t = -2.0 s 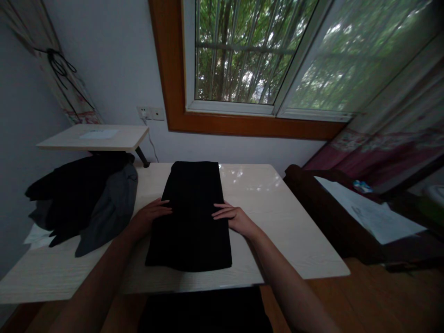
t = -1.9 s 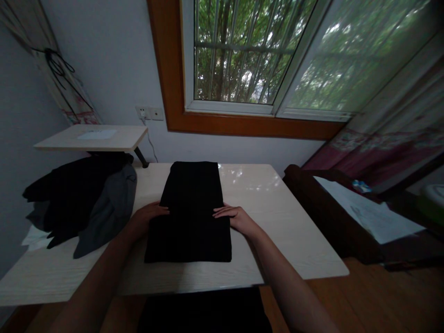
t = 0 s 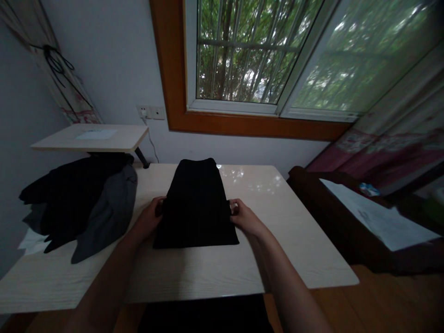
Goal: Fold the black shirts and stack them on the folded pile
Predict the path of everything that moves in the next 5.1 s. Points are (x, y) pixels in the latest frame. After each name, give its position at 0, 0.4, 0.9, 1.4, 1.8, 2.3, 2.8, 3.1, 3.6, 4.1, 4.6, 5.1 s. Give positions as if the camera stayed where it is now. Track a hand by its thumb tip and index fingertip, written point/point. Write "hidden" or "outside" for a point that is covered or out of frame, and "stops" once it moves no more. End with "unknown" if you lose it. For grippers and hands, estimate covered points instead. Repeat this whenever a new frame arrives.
black folded shirt: (196, 205) (198, 215) (197, 214) (197, 215) (198, 226) stops
left hand: (167, 212)/(166, 198) (165, 221)/(173, 207) (166, 205)/(167, 201) (172, 203)/(162, 191) (171, 214)/(164, 193) (170, 213)/(164, 194) (173, 215)/(166, 194) stops
right hand: (231, 219)/(229, 205) (233, 230)/(229, 201) (227, 200)/(226, 203) (225, 203)/(227, 192) (227, 213)/(228, 199) (227, 209)/(227, 194) (226, 208)/(226, 195) (226, 208)/(226, 194) (227, 207)/(227, 194) (227, 207)/(227, 194) (227, 207)/(226, 195) (227, 210)/(226, 198)

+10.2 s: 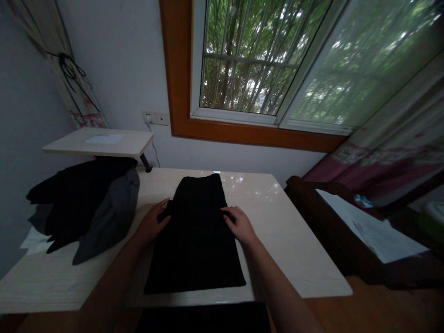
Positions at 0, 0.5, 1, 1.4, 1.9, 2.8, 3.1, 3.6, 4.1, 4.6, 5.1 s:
black folded shirt: (197, 235) (196, 234) (197, 235) (196, 235) (196, 241) (195, 239) (194, 253) stops
left hand: (169, 216)/(168, 199) (169, 215)/(167, 198) (168, 215)/(165, 197) (170, 217)/(166, 197) (167, 224)/(164, 203) (165, 238)/(162, 209) (162, 253)/(166, 217) (169, 223)/(166, 205) (168, 223)/(167, 205) (167, 227)/(169, 224) (162, 213)/(161, 207)
right hand: (225, 216)/(220, 209) (225, 216)/(220, 209) (226, 214)/(224, 200) (226, 215)/(224, 201) (227, 222)/(226, 207) (225, 234)/(225, 212) (228, 251)/(226, 222) (226, 222)/(228, 221) (227, 222)/(228, 213) (224, 226)/(222, 220) (236, 215)/(228, 212)

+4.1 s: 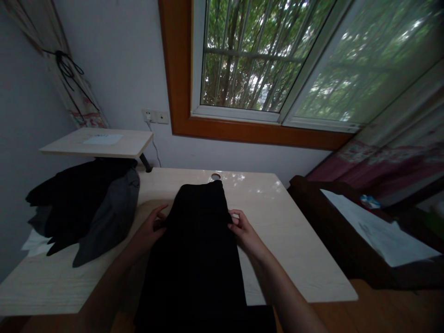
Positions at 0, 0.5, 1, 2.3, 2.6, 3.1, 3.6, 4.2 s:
black folded shirt: (195, 255) (195, 255) (197, 254) (198, 226) stops
left hand: (168, 226)/(168, 207) (168, 230)/(170, 226) (161, 217)/(161, 210) (175, 191)/(178, 183) (192, 195)/(196, 185) (191, 196)/(190, 185) (173, 206)/(172, 195) (177, 213)/(166, 195)
right hand: (229, 224)/(229, 215) (225, 229)/(224, 223) (238, 219)/(230, 215) (224, 189)/(223, 181) (216, 191)/(216, 180) (212, 193)/(214, 183) (228, 202)/(228, 193) (224, 214)/(228, 203)

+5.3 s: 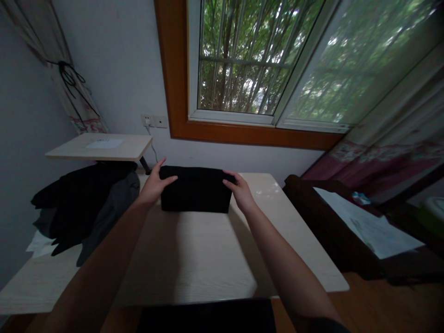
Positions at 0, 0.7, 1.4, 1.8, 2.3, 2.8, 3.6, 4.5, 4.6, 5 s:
black folded shirt: (196, 190) (193, 217) (193, 223) (194, 215) stops
left hand: (176, 177)/(165, 158) (166, 240)/(163, 211) (171, 224)/(159, 201) (172, 210)/(159, 195) (169, 201)/(162, 191) (167, 201)/(165, 191) (184, 204)/(184, 195) (152, 210)/(155, 198) (150, 213)/(155, 201) (162, 245)/(171, 223)
right hand: (224, 182)/(224, 172) (229, 238)/(225, 238) (221, 215)/(225, 196) (221, 205)/(224, 191) (222, 201)/(223, 192) (223, 198)/(219, 187) (199, 204)/(199, 194) (231, 205)/(226, 197) (231, 208)/(226, 200) (224, 240)/(219, 222)

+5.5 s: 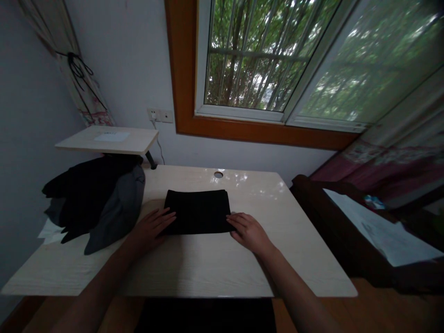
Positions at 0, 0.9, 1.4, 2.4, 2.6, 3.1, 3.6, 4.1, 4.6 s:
black folded shirt: (198, 213) (200, 219) (198, 217) (198, 217) (198, 217) (197, 217) (201, 218) (220, 228) (216, 230)
left hand: (162, 232)/(177, 219) (168, 200)/(171, 200) (190, 214)/(194, 202) (173, 230)/(178, 213) (164, 229)/(170, 214) (166, 203)/(169, 196) (173, 206)/(175, 204) (194, 256)/(200, 254) (199, 217)/(205, 205)
right hand: (233, 231)/(225, 221) (231, 195)/(229, 200) (209, 204)/(207, 192) (229, 220)/(228, 206) (235, 220)/(231, 207) (223, 237)/(220, 228) (233, 223)/(229, 222) (235, 203)/(226, 195) (217, 219)/(214, 208)

